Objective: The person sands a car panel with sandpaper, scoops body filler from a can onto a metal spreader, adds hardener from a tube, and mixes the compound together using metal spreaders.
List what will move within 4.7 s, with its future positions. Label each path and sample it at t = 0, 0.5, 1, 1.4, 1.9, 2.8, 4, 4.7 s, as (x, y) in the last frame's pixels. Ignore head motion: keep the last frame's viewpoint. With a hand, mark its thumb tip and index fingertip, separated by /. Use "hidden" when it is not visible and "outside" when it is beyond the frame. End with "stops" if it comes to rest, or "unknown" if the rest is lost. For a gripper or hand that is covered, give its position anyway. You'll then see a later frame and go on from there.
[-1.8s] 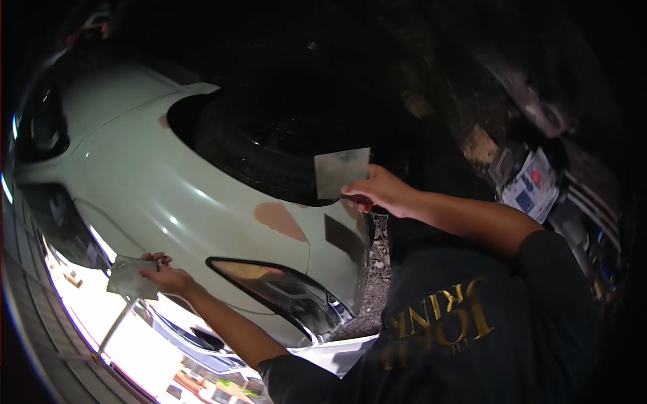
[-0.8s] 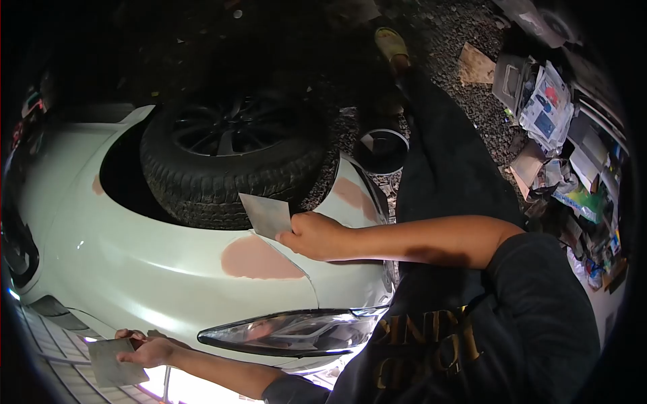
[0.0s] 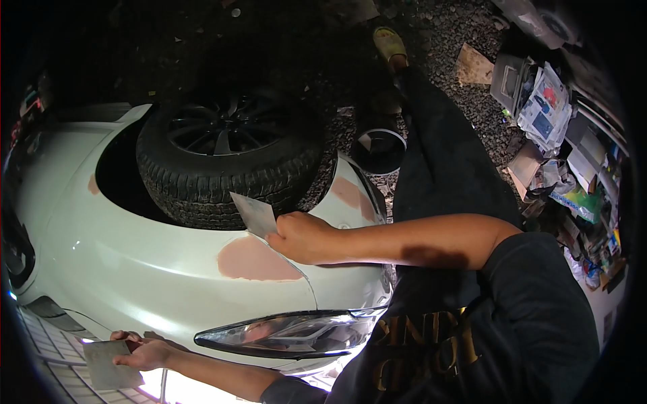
rectangular metal spreader: (255, 215) (256, 225) (261, 231) (266, 238) (276, 246) (291, 258) (142, 310) (121, 309)
rectangular metal spreader: (111, 365) (112, 365) (111, 364) (112, 363) (111, 363) (111, 363) (118, 329) (109, 338)
left hand: (111, 363)/(116, 334) (111, 364)/(115, 334) (110, 364)/(116, 335) (111, 364)/(117, 334) (111, 363)/(117, 333) (111, 363)/(119, 333) (134, 340)/(132, 299) (121, 333)/(116, 314)
right hand: (274, 237)/(289, 243) (273, 247)/(293, 252) (285, 258)/(295, 258) (290, 263)/(295, 257) (301, 272)/(303, 263) (314, 282)/(319, 276) (169, 329)/(207, 337) (288, 262)/(299, 257)

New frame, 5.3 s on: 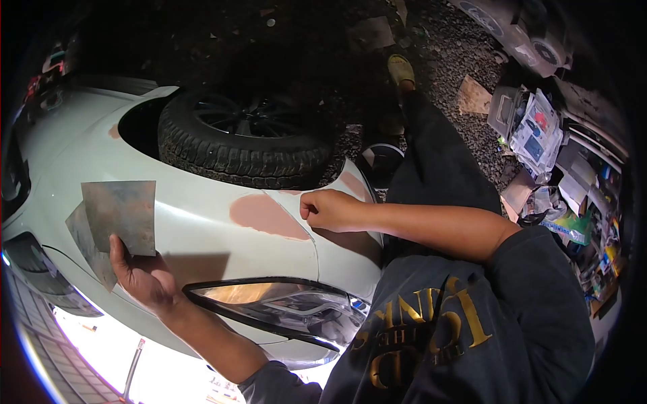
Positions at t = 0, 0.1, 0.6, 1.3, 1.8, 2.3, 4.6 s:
rectangular metal spreader: (120, 216) (121, 216) (122, 216) (121, 216) (119, 218) (119, 242) hidden
rectangular metal spreader: (91, 244) (91, 243) (90, 243) (90, 243) (89, 246) (93, 287) hidden
left hand: (109, 241)/(112, 221) (110, 240)/(112, 220) (110, 241)/(113, 219) (113, 242)/(111, 221) (114, 245)/(109, 226) (128, 272)/(118, 262) unknown
right hand: (310, 221)/(312, 218) (314, 226)/(314, 223) (316, 231)/(319, 228) (316, 210)/(316, 212) (460, 151)/(458, 148) (325, 173)/(310, 177) unknown

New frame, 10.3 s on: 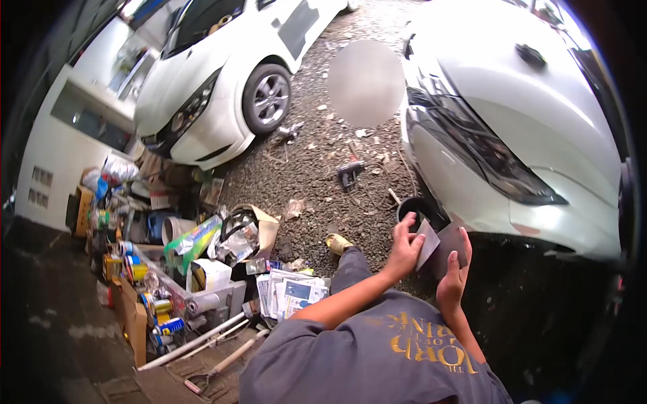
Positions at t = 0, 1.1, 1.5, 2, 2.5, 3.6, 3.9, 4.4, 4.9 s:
rectangular metal spreader: (449, 250) (214, 173) (193, 128) (176, 110) (150, 153) (109, 215) (110, 220) (110, 205) (119, 206)
rectangular metal spreader: (427, 243) (188, 169) (188, 136) (179, 107) (150, 154) (117, 208) stops
left hand: (423, 236)/(420, 218) (191, 179)/(193, 175) (191, 140)/(196, 143) (209, 167)/(205, 171) (149, 153)/(149, 155) (116, 210)/(117, 214) (114, 209)/(117, 215) (121, 200)/(123, 204) (122, 205)/(125, 206)
right hand: (460, 250)/(460, 233) (206, 166)/(209, 164) (188, 122)/(192, 124) (177, 102)/(179, 105) (151, 147)/(151, 150) (109, 209)/(110, 212) (109, 214)/(111, 219) (109, 203)/(109, 211) (114, 207)/(117, 208)

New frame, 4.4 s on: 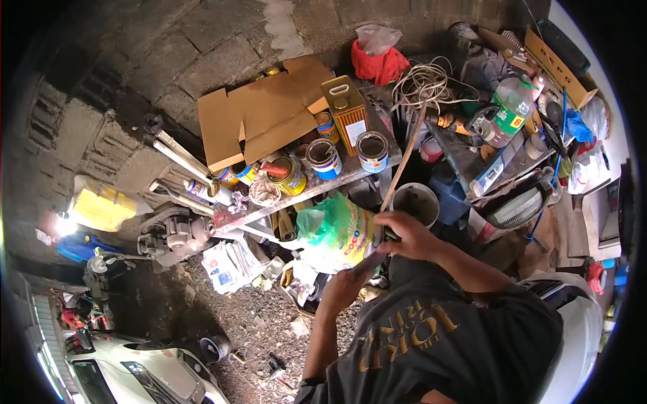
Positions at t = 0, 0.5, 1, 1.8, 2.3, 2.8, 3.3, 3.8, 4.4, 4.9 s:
rectangular metal spreader: (378, 247) (376, 255) hidden hidden hidden hidden (311, 194) (309, 178) (312, 222) (348, 202)
rectangular metal spreader: (365, 270) (370, 258) hidden hidden hidden hidden (289, 184) (268, 171) (279, 209) (340, 194)
narrow putty knife: hidden hidden hidden hidden hidden (315, 143) (323, 110) (340, 155) (342, 189) (331, 120)
left hand: (366, 277)/(368, 265) (367, 265)/(365, 264) (345, 191)/(343, 190) (335, 183)/(331, 190) (336, 184)/(331, 190) (337, 183)/(332, 188) (303, 195)/(305, 194) (285, 187)/(287, 178) (289, 225)/(295, 210) (343, 208)/(341, 201)
right hand: (381, 250)/(375, 227) (381, 244)/(379, 243) (407, 177)/(401, 165) (330, 143)/(330, 142) (317, 151)/(318, 149) (318, 136)/(319, 136) (338, 99)/(335, 98) (378, 132)/(361, 128) (386, 154)/(363, 163) (342, 122)/(338, 122)

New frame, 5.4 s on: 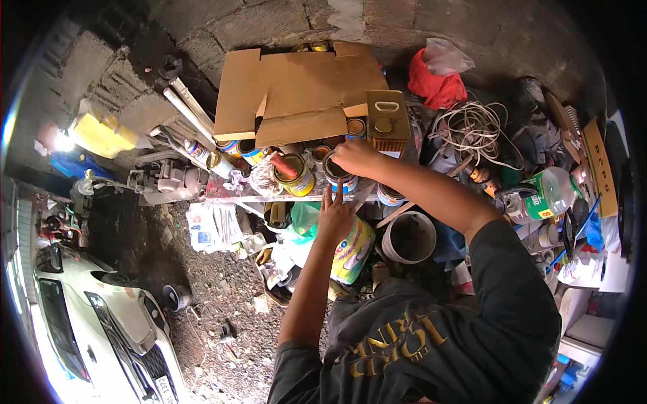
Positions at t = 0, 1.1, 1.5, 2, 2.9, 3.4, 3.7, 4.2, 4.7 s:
rectangular metal spreader: hidden hidden (330, 224) (305, 188) (304, 283) (346, 228) hidden hidden hidden
rectangular metal spreader: hidden hidden (333, 212) (260, 163) (256, 245) (343, 215) hidden hidden hidden
narrow putty knife: hidden (344, 160) (345, 135) (372, 230) (356, 278) (353, 163) (338, 159) hidden hidden
left hand: (354, 208)/(348, 207) (354, 210)/(350, 207) (332, 233)/(330, 224) (273, 191)/(292, 184) (270, 281)/(280, 255) (339, 240)/(342, 234) (349, 217)/(346, 212) (346, 210)/(341, 210) (344, 211)/(340, 210)
right hand: (342, 161)/(345, 159) (353, 148)/(349, 148) (372, 121)/(370, 119) (458, 231)/(438, 202) (434, 272)/(405, 267) (386, 169)/(380, 159) (347, 161)/(348, 159) (343, 156)/(345, 155) (344, 165)/(344, 163)

